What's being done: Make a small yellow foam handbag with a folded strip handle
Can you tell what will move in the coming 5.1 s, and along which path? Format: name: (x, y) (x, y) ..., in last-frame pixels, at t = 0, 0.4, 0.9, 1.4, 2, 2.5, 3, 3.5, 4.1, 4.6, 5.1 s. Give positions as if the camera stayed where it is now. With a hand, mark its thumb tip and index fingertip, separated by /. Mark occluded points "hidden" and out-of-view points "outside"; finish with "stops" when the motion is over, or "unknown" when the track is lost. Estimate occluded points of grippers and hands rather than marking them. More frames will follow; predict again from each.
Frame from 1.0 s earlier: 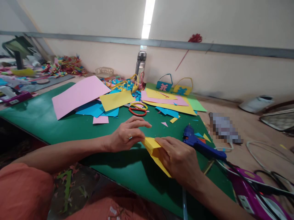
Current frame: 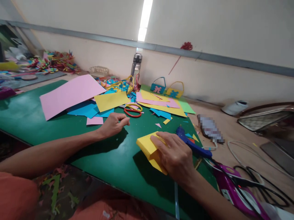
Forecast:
yellow foam handbag body with flap: (152, 150) (161, 141) (150, 147) (147, 138) (156, 130) (156, 135) (152, 135) (149, 133) (149, 135) (148, 137) (147, 138)
left hand: (130, 119)/(131, 123) (144, 129)/(145, 125) (154, 127)/(155, 124) (147, 125)/(143, 119) (147, 129)/(142, 120) (145, 133)/(153, 134) (142, 133)/(144, 134) (141, 132)/(141, 133) (140, 132)/(136, 133) (138, 133)/(135, 138) (134, 134)/(135, 138)
right hand: (158, 142)/(151, 137) (153, 154)/(148, 152) (155, 165)/(148, 157) (155, 147)/(148, 137) (168, 140)/(162, 125) (167, 142)/(156, 135) (167, 142)/(157, 138) (162, 140)/(158, 142) (168, 146)/(162, 143) (166, 148)/(160, 148) (165, 151)/(159, 150)

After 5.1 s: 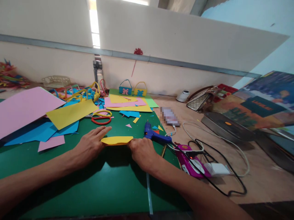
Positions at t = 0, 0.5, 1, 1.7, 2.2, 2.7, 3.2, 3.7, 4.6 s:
yellow foam handbag body with flap: (117, 141) (119, 138) (118, 137) (109, 123) (109, 130) (110, 130) (111, 135) (113, 132) (116, 135)
left hand: (103, 141)/(106, 145) (106, 140)/(106, 143) (109, 141)/(113, 137) (103, 122)/(107, 119) (104, 120)/(111, 124) (104, 131)/(113, 127) (107, 128)/(112, 130) (106, 125)/(112, 127) (106, 127)/(114, 128)
right hand: (135, 148)/(131, 148) (134, 145)/(133, 145) (127, 144)/(126, 141) (116, 135)/(117, 133) (106, 119)/(106, 123) (105, 119)/(111, 126) (112, 126)/(104, 122) (120, 126)/(108, 119) (128, 125)/(129, 118)

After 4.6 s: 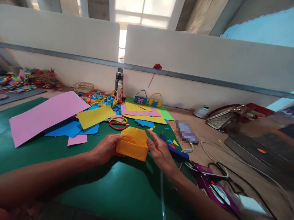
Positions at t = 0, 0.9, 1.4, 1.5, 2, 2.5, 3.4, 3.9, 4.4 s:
yellow foam handbag body with flap: (133, 144) (132, 152) (133, 153) (133, 152) (133, 153) (132, 154) (134, 154) (135, 149) (130, 132)
left hand: (125, 135)/(131, 137) (128, 145)/(131, 143) (123, 149)/(128, 143) (124, 148)/(128, 140) (124, 147)/(130, 139) (128, 145)/(126, 146) (126, 136)/(129, 140) (130, 144)/(129, 138) (124, 127)/(124, 125)
right hand: (147, 137)/(146, 129) (143, 147)/(137, 145) (148, 152)/(142, 154) (147, 150)/(141, 152) (142, 150)/(141, 151) (144, 145)/(140, 142) (146, 146)/(146, 155) (147, 141)/(147, 149) (145, 143)/(145, 145)

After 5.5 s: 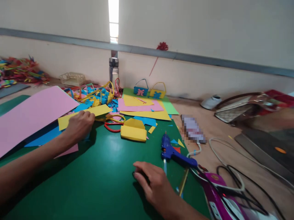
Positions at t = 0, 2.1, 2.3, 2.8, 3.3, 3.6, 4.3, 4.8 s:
yellow foam sheet for the handle strip: (85, 116) (129, 161) (128, 161) (126, 161) (125, 162) (125, 162) (123, 163) (123, 165)
left hand: (89, 120)/(90, 122) (108, 163)/(103, 170) (107, 157)/(106, 159) (104, 158)/(104, 152) (102, 158)/(103, 153) (102, 159)/(104, 154) (124, 206)/(130, 167) (128, 217)/(133, 170)
right hand: (137, 173)/(132, 168) (154, 168)/(147, 173) (154, 165)/(146, 161) (152, 161)/(146, 155) (150, 162)/(146, 155) (148, 162)/(144, 156) (147, 162)/(145, 166) (145, 162)/(146, 169)

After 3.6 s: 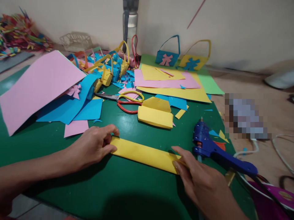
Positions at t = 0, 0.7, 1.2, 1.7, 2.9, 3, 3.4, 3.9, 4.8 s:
left hand: (115, 145)/(117, 138) (143, 205)/(151, 162) (148, 216)/(153, 162) (145, 210)/(154, 160) (138, 202)/(154, 164) (138, 202)/(154, 164) (139, 205)/(155, 164) (145, 217)/(158, 167) outside/(169, 173)
right hand: (179, 159)/(171, 148) (177, 158)/(170, 161) (173, 158)/(171, 164) (171, 156)/(171, 164) (181, 164)/(176, 159) (181, 164)/(176, 158) (181, 165)/(180, 163) (174, 175)/(162, 159) (188, 186)/(180, 180)

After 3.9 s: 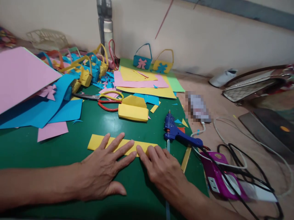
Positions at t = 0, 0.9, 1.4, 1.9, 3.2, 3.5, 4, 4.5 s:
yellow foam sheet for the handle strip: (123, 147) (123, 147) (126, 147) (125, 147) (123, 141) (116, 140) (115, 140) (114, 138)
left hand: (127, 195)/(137, 153) (145, 205)/(146, 156) (98, 172)/(103, 145) (114, 178)/(121, 147) (100, 166)/(108, 146) (83, 156)/(90, 143) (120, 173)/(123, 135) (91, 162)/(90, 130)
right hand: (149, 156)/(140, 146) (161, 163)/(155, 160) (165, 163)/(158, 163) (160, 162)/(155, 160) (152, 157)/(145, 149) (157, 154)/(150, 148) (124, 164)/(121, 138) (141, 150)/(137, 138)

